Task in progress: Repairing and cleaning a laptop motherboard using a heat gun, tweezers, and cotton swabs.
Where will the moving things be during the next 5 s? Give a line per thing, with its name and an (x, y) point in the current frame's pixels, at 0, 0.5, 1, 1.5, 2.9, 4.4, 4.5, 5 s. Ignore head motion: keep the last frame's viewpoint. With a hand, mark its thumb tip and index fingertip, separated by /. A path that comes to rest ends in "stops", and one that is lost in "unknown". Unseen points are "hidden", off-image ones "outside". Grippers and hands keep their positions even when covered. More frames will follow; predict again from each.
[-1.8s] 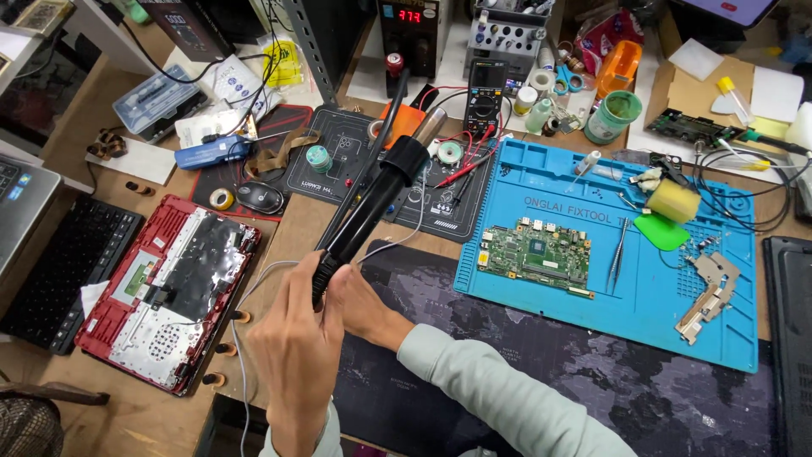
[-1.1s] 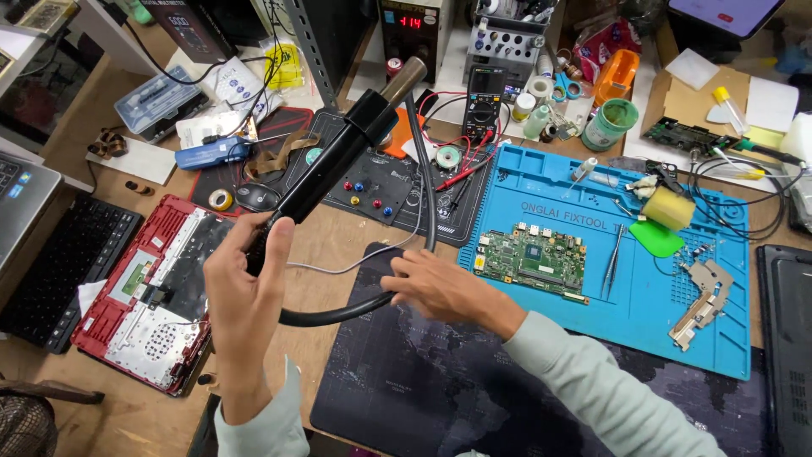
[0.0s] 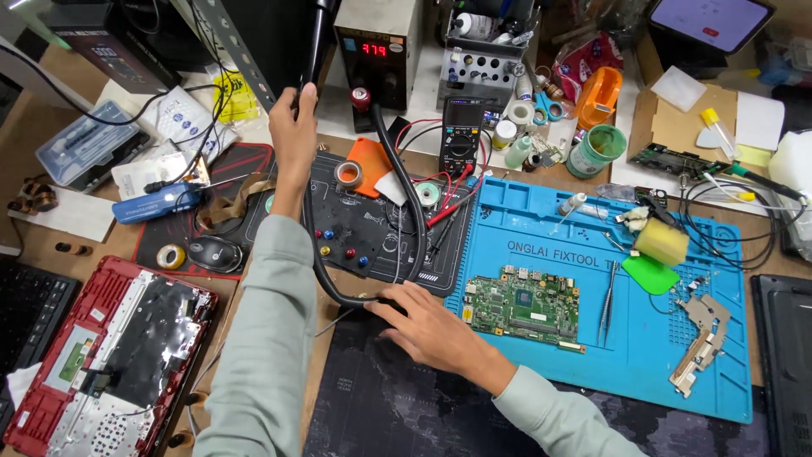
black hot air gun with hose: (313, 48) (321, 48) (330, 38) stops
small white tissue wipe: (391, 188) (391, 188) (391, 188) (391, 188) (406, 191) (533, 342) (536, 344) (551, 345)
left hand: (307, 90)/(311, 97) (319, 85)/(315, 115) (341, 161)/(310, 133) (416, 221)/(413, 209) (403, 196)/(401, 198) (530, 340)/(526, 329) (534, 341)/(528, 328) (551, 352)/(552, 337)
right hand: (382, 335)/(369, 307) (374, 338)/(361, 307) (373, 346)/(366, 317) (450, 347)/(443, 329) (482, 336)/(470, 325) (532, 358)/(537, 316) (536, 357)/(540, 322) (552, 351)/(555, 342)

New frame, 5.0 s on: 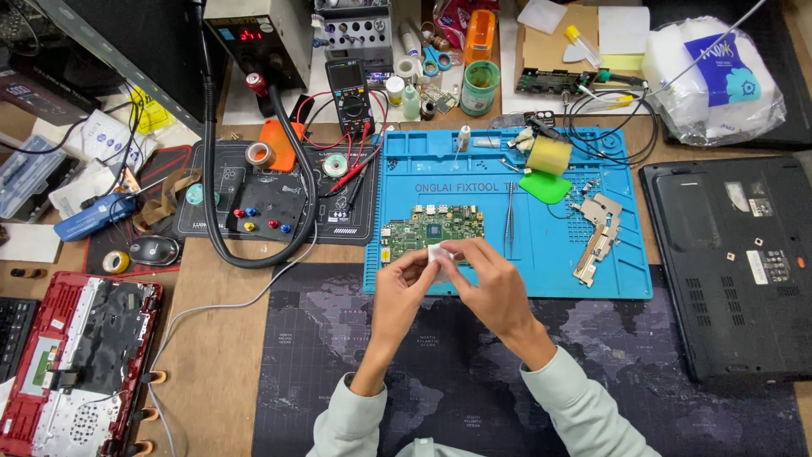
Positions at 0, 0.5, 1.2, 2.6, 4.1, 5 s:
small white tissue wipe: (439, 255) (444, 261) (459, 260) (479, 269) (475, 261) (493, 272)
left hand: (442, 263)/(444, 251) (442, 262)/(440, 248) (452, 262)/(453, 248) (468, 271)/(469, 259) (467, 265)/(465, 250) (480, 275)/(479, 256)
right hand: (441, 260)/(440, 251) (466, 246)/(462, 247) (484, 239)/(476, 244) (490, 257)/(470, 255) (477, 270)/(475, 271) (482, 277)/(477, 256)

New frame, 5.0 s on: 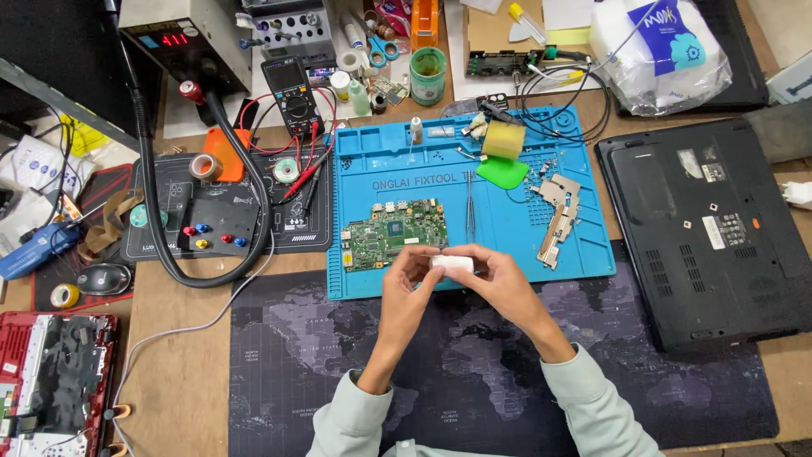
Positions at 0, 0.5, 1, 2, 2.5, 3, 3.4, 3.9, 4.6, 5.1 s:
small white tissue wipe: (452, 265) (447, 207) (434, 217) (419, 219) (417, 220) (414, 211) (415, 195) (410, 205) (423, 209) (428, 212)
left hand: (442, 268)/(440, 249) (346, 226)/(348, 218) (341, 228)/(345, 225) (347, 229)/(350, 228) stops
right hand: (444, 271)/(438, 249) (455, 216)/(447, 207) (450, 226)/(433, 223) (440, 226)/(419, 228) (431, 226)/(417, 228) (427, 224)/(412, 220) (424, 197)/(412, 199) (421, 209)/(409, 209) (425, 219)/(419, 219) (440, 216)/(427, 216)

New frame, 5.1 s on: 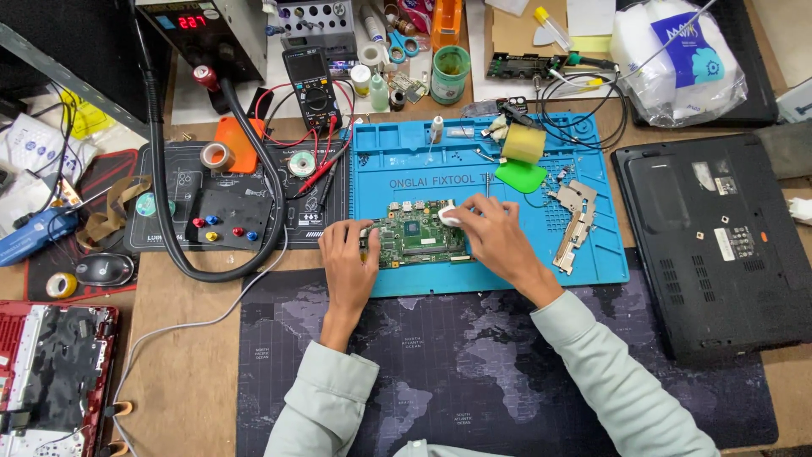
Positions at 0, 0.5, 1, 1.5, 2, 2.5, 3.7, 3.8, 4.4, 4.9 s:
small white tissue wipe: (448, 215) (454, 211) (458, 215) (463, 205) (459, 202) (473, 194) (411, 240) (409, 240) (408, 238) (393, 237)
right hand: (460, 219)/(446, 219) (466, 211)/(456, 213) (466, 222)/(456, 221) (480, 199)/(464, 196) (472, 214)/(458, 205) (483, 204)/(471, 193) (422, 253)/(407, 248) (419, 251)/(405, 247) (415, 250)/(406, 246) (401, 247)/(391, 244)

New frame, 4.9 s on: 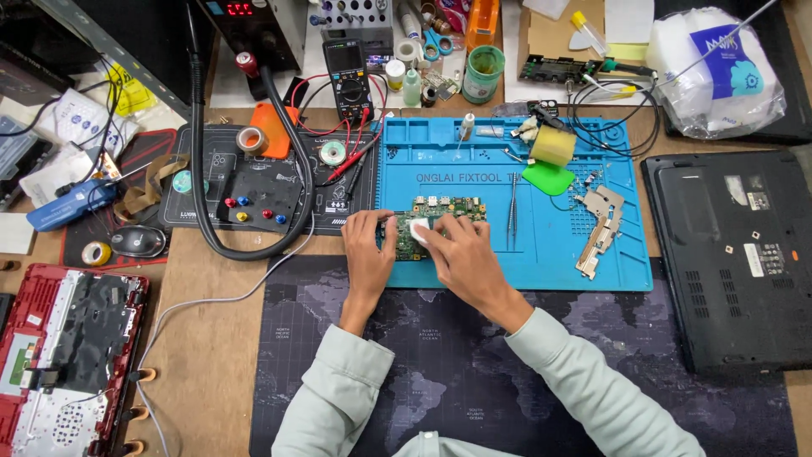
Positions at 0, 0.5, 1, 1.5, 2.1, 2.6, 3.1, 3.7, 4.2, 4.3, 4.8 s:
small white tissue wipe: (419, 230) (413, 237) (412, 237) (413, 237) (415, 239) (488, 210) (478, 208) (469, 212) stops
left hand: (389, 219)/(393, 217) (378, 215)/(388, 214) (376, 215)/(387, 216) (370, 222)/(387, 216) (381, 223)/(394, 217) (396, 225)/(399, 215) stops
right hand: (427, 239)/(416, 237) (419, 245)/(410, 241) (416, 250)/(408, 242) (418, 250)/(409, 243) (422, 252)/(411, 245) (499, 218)/(488, 210) (485, 218)/(474, 212) (482, 225)/(466, 217) (489, 226)/(472, 224) (490, 220)/(469, 218) (484, 227)/(465, 223)

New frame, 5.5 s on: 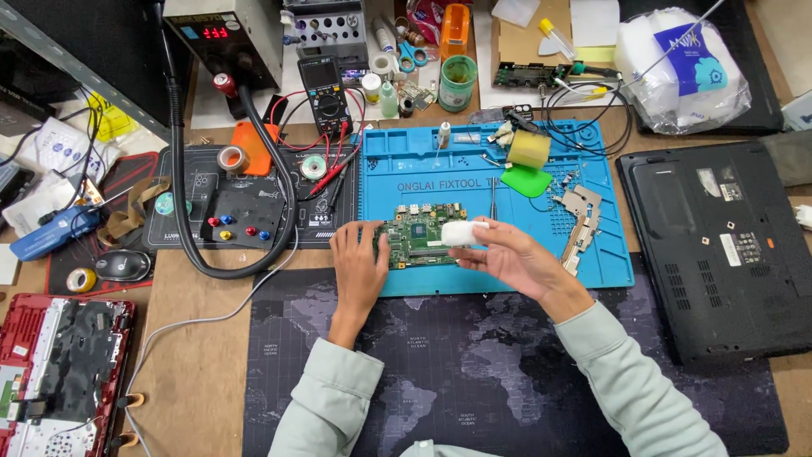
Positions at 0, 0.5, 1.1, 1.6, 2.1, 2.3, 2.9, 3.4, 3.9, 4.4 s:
small white tissue wipe: (461, 234) (479, 227) (444, 215) (438, 211) (437, 203) (432, 215) (437, 214) (478, 187) (465, 208) (482, 195)
right hand: (477, 229)/(463, 228) (474, 229)/(475, 219) (443, 212)/(445, 209) (444, 210)/(444, 211) (440, 204)/(441, 206) (436, 219)/(432, 224) (447, 213)/(440, 220) (483, 190)/(478, 178) (467, 211)/(466, 210) (487, 192)/(483, 190)

